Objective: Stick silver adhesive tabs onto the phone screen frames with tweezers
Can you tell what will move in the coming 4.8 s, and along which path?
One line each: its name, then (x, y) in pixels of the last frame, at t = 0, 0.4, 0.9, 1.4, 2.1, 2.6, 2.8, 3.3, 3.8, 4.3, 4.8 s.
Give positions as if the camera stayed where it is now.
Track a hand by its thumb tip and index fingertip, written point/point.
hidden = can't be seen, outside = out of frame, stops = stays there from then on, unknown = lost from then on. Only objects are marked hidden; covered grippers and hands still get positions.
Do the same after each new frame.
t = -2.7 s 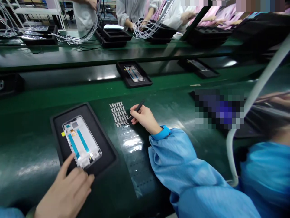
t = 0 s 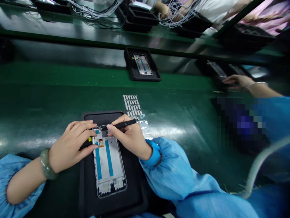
black tweezers: (121, 125) (120, 126) (119, 116) (116, 122) (114, 124) (109, 126) (114, 123) (115, 123) (115, 124) (113, 122) (113, 119)
left hand: (95, 145)/(97, 135) (96, 143)/(102, 134) stops
right hand: (108, 127)/(113, 126) (108, 127)/(112, 126) (107, 118)/(110, 116) (106, 125)/(107, 123) (107, 126)/(106, 124) (104, 127)/(101, 128) (105, 125)/(105, 123) (105, 124)/(106, 122) (105, 126)/(105, 124) (103, 124)/(103, 123) (104, 121)/(105, 120)

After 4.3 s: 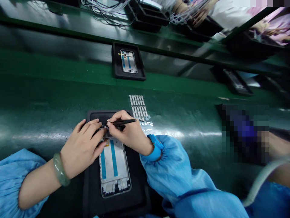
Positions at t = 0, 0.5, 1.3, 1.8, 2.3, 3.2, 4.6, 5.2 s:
black tweezers: (121, 122) (121, 119) (118, 126) (173, 104) (193, 112) (164, 115) (165, 111) (156, 117)
black tray with phone screen frame: (115, 164) (115, 164) (115, 164) (116, 164) (55, 92) outside stops
black tray with phone screen frame: (128, 61) (128, 61) (128, 61) (128, 61) (128, 61) (128, 61) (115, 88) (121, 159)
silver adhesive tab: hidden hidden hidden hidden hidden hidden (147, 112) (128, 120)
left hand: (105, 141)/(106, 131) (104, 141)/(106, 132) (104, 141)/(106, 131) (149, 165)/(128, 148) (73, 103)/(74, 102) (133, 141)/(141, 129) (103, 118)/(105, 117) (120, 204)/(127, 195)
right hand: (110, 124)/(111, 122) (111, 121)/(113, 120) (111, 125)/(109, 126) (154, 97)/(162, 99) (174, 105)/(182, 106) (157, 111)/(157, 112) (163, 107)/(160, 107) (148, 115)/(145, 116)

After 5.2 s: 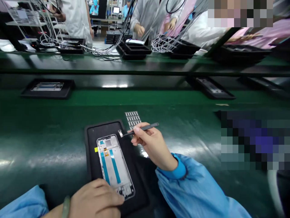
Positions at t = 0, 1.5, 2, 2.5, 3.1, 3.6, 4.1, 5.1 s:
black tweezers: (141, 129) (120, 147) (115, 147) (123, 139) (119, 133) (118, 134) (118, 134) (118, 129)
silver adhesive tab: (121, 133) (92, 153) (93, 153) (101, 144) (104, 140) stops
left hand: (117, 215)/(124, 208) (88, 152)/(89, 160) (92, 153)/(91, 160) (91, 156)/(91, 157) (97, 162)/(103, 149) (97, 161)/(102, 149) (100, 157)/(104, 147) (102, 156)/(105, 142)
right hand: (134, 127)/(134, 129) (108, 147)/(109, 148) (104, 151)/(107, 145) (110, 140)/(113, 139) (109, 133)/(113, 133) (109, 135)/(112, 135) (109, 136)/(111, 135) (108, 132)/(110, 129)

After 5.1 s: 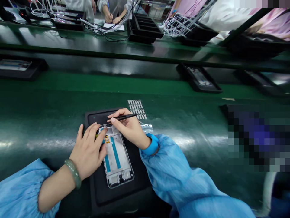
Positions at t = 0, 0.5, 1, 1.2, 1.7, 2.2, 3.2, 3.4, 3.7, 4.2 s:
black tweezers: (122, 117) (119, 121) (118, 122) (118, 123) (116, 123) (114, 124) (115, 124) (112, 121) (115, 121) (116, 121)
right hand: (112, 120)/(113, 117) (110, 123)/(112, 121) (110, 123)/(111, 122) (110, 124)/(110, 123) (110, 124)/(108, 123) (108, 126)/(105, 125) (108, 124)/(106, 123) (105, 123)/(103, 122) (106, 123)/(105, 122) (107, 123)/(107, 122)

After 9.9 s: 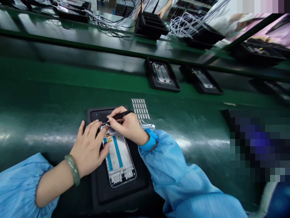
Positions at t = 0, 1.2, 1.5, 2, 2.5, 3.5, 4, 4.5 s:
black tweezers: (119, 116) (118, 118) (119, 118) (127, 113) (165, 104) (162, 116) (163, 114) (186, 94)
black tray with phone screen frame: (118, 155) (118, 155) (118, 155) (118, 155) (116, 150) (76, 69) stops
right hand: (110, 119)/(110, 117) (110, 119)/(110, 118) (111, 120)/(110, 119) (116, 114)/(118, 113) (151, 98)/(153, 99) (155, 112)/(156, 113) (157, 112)/(158, 110) (180, 92)/(176, 87)

